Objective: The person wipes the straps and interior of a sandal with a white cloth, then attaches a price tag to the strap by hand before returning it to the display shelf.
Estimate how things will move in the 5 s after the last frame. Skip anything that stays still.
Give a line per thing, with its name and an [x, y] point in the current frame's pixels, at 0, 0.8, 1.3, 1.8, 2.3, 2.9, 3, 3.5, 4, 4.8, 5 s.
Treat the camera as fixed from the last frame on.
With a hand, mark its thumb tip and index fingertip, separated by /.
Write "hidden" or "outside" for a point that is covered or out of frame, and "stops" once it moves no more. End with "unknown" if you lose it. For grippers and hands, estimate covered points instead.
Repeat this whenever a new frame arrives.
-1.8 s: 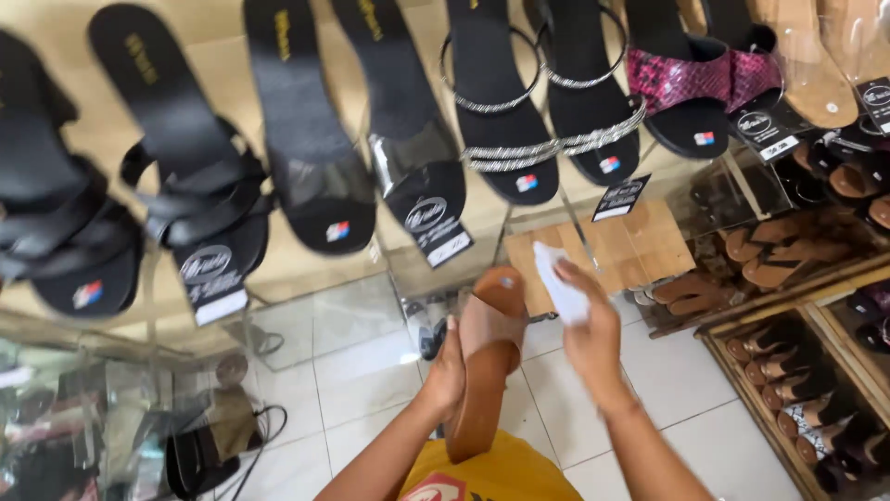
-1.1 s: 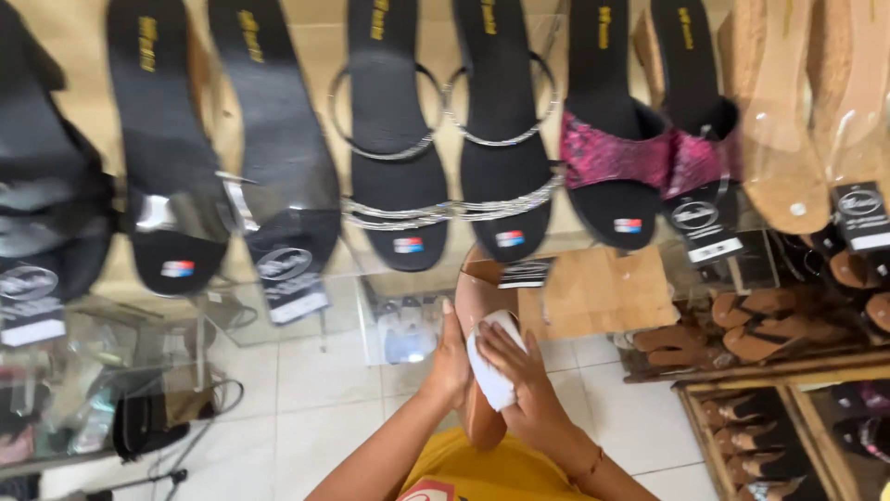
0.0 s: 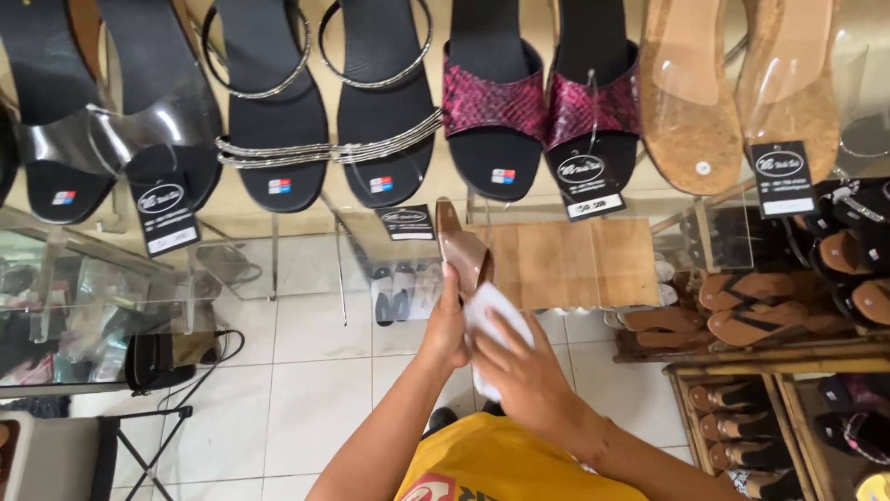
tan wedge sandal with glossy beige strap: [467, 278] [475, 327] [498, 323] [531, 344] [567, 324] [641, 262] [642, 270] [672, 289] [734, 345] outside outside
white cloth: [494, 334] [484, 352] [511, 364] [625, 286] [677, 379] [717, 343] [729, 386] [742, 391] outside outside outside
left hand: [443, 268]/[480, 275] [432, 313]/[476, 294] [456, 328]/[499, 303] [471, 352]/[557, 327] [559, 314]/[588, 298] [588, 283]/[630, 245] [590, 286]/[623, 251] [635, 297]/[645, 277] [720, 320]/[723, 335] outside outside
right hand: [497, 377]/[474, 353] [486, 369]/[473, 337] [514, 385]/[499, 343] [626, 305]/[616, 282] [677, 387]/[653, 367] [727, 395]/[708, 353] [734, 421]/[718, 388] [769, 433]/[736, 397] outside outside outside

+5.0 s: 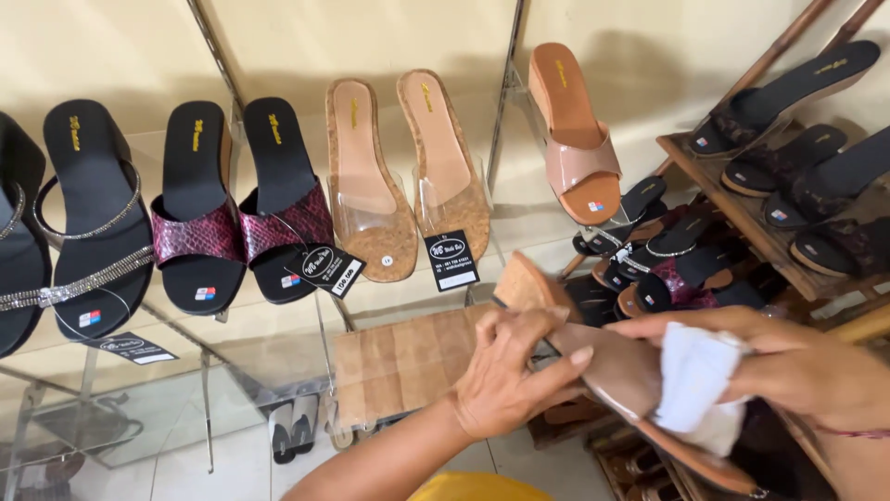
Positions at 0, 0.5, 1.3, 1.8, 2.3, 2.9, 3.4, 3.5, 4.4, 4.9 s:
tan wedge sandal with glossy beige strap: [612, 373] [579, 138] [550, 136] [545, 133] [548, 135] [552, 132] [547, 138] [547, 138] [535, 229] hidden
tan wedge sandal with glossy beige strap: [576, 136] [576, 136] [576, 136] [604, 111] [608, 113] [615, 110] [610, 118] [613, 117] hidden hidden
white cloth: [698, 383] [608, 197] [626, 172] [628, 187] [619, 181] [629, 178] [626, 185] [632, 184] [484, 280] hidden
left hand: [574, 395]/[586, 355] [500, 184]/[507, 104] [549, 192]/[560, 116] [566, 224]/[557, 163] [553, 247]/[564, 163] [547, 246]/[568, 153] [548, 251]/[567, 154] [550, 252]/[570, 149] [379, 442]/[350, 389] outside
right hand: [708, 404]/[630, 340] [617, 200]/[584, 152] [631, 172]/[601, 133] [634, 181]/[601, 148] [621, 170]/[597, 140] [632, 169]/[602, 139] [634, 176]/[604, 142] [640, 178]/[608, 138] [483, 310]/[476, 283] [314, 464]/[303, 460]

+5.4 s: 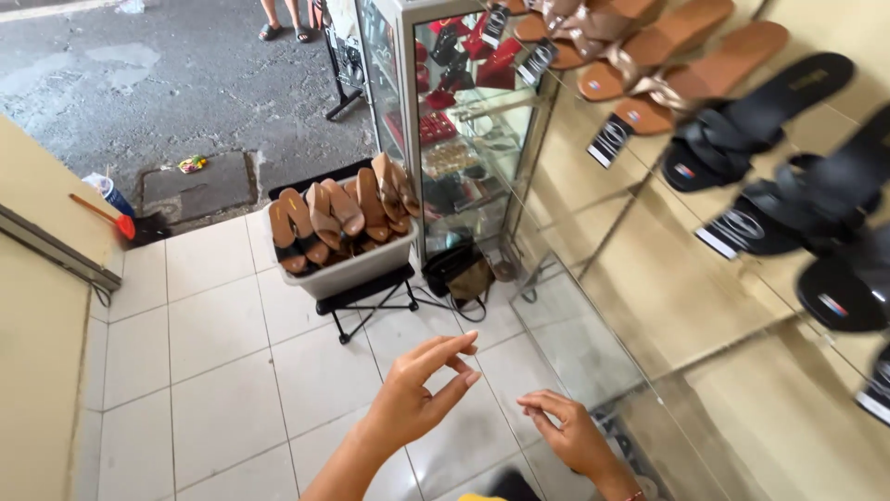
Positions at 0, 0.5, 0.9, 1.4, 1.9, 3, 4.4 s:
left hand: [475, 378]/[476, 330] [430, 205]/[426, 171] [393, 84]/[391, 70] outside outside stops
right hand: [531, 413]/[520, 402] [505, 248]/[494, 242] [441, 62]/[433, 52] outside outside outside outside

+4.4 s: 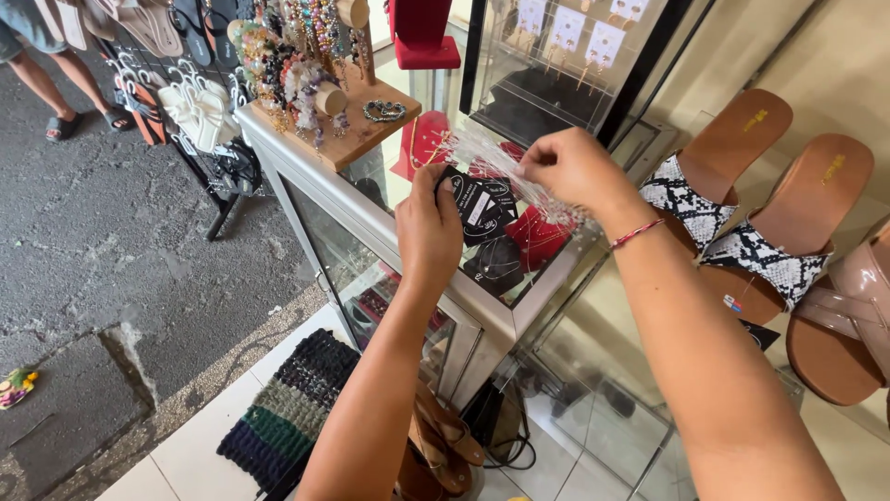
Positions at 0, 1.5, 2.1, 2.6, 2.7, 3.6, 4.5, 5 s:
black price tag: [473, 203] [493, 188] [485, 165] [494, 154] [577, 262] outside outside outside
thin clear plastic tag fastener: hidden [475, 142] [626, 90] [649, 145] [701, 228] outside outside outside
bundle of clear plastic tag fasteners: [509, 173] [521, 181] [564, 188] [564, 188] [564, 188] hidden hidden hidden
left hand: [446, 179]/[443, 169] [490, 159]/[489, 164] [513, 150]/[480, 152] [521, 133]/[506, 126] [592, 252]/[588, 239] outside outside outside
right hand: [518, 171]/[525, 172] [481, 134]/[482, 133] [627, 90]/[615, 90] [687, 205]/[678, 195] [693, 261]/[694, 249] outside outside outside

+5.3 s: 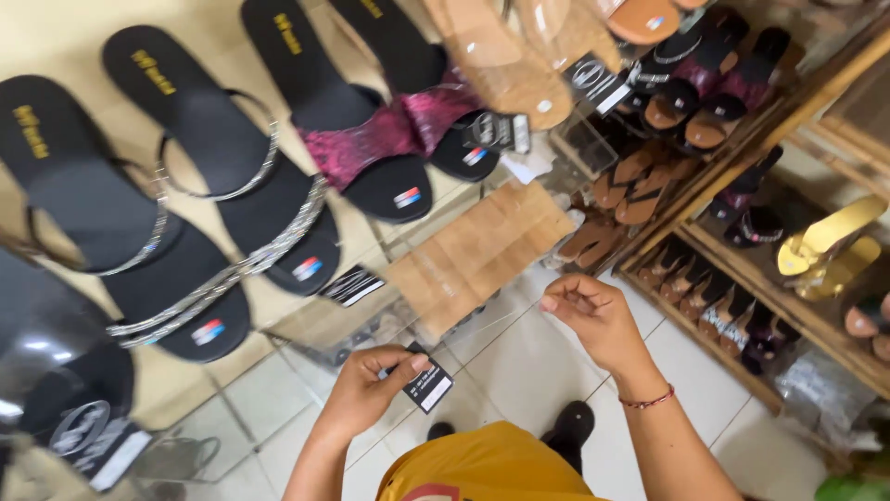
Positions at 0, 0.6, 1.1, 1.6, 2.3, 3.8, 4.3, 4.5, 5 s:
black price tag: [426, 381] [637, 295] [613, 248] [603, 219] [651, 188] [699, 86] [697, 88] [702, 81] [704, 87]
thin clear plastic tag fastener: [521, 312] [680, 159] [613, 235] [592, 194] [647, 88] [694, 84] [688, 86] [699, 76] [697, 79]
left hand: [422, 363]/[424, 370] [628, 285]/[626, 287] [617, 240]/[614, 236] [601, 215]/[600, 212] [648, 185]/[646, 184] [702, 86]/[689, 81] [705, 90]/[694, 82] [709, 93]/[704, 73] [714, 87]/[709, 63]
right hand: [548, 303]/[548, 302] [708, 166]/[685, 155] [624, 240]/[615, 241] [600, 191]/[587, 197] [654, 97]/[646, 98] [710, 92]/[699, 86] [706, 89]/[700, 78] [711, 87]/[689, 73] [695, 86]/[678, 91]

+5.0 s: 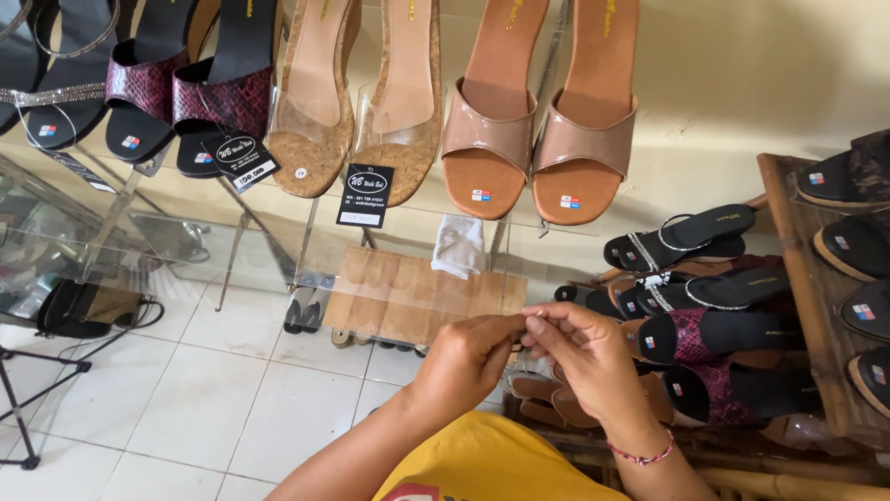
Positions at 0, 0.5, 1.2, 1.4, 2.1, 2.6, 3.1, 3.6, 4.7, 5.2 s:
black price tag: [521, 334] [528, 312] [567, 225] [581, 213] [580, 212] [570, 197] [586, 172] [577, 179] stops
thin clear plastic tag fastener: [526, 320] [538, 252] [593, 119] [569, 116] [618, 77] [656, 67] [615, 95] [607, 82] [597, 89] [602, 98]
left hand: [508, 340]/[527, 317] [539, 282]/[536, 284] [575, 191]/[574, 197] [588, 180]/[582, 185] [580, 179]/[597, 162] [596, 187]/[603, 163] [598, 121]/[595, 101] [587, 86]/[596, 73] [588, 97]/[601, 86] [596, 103]/[603, 94]
right hand: [534, 326]/[524, 314] [544, 246]/[537, 249] [607, 87]/[609, 84] [578, 94]/[581, 105] [629, 77]/[613, 65] [645, 75]/[679, 31] [639, 92]/[633, 85] [619, 96]/[617, 88] [609, 94]/[617, 93] [613, 99]/[614, 100]

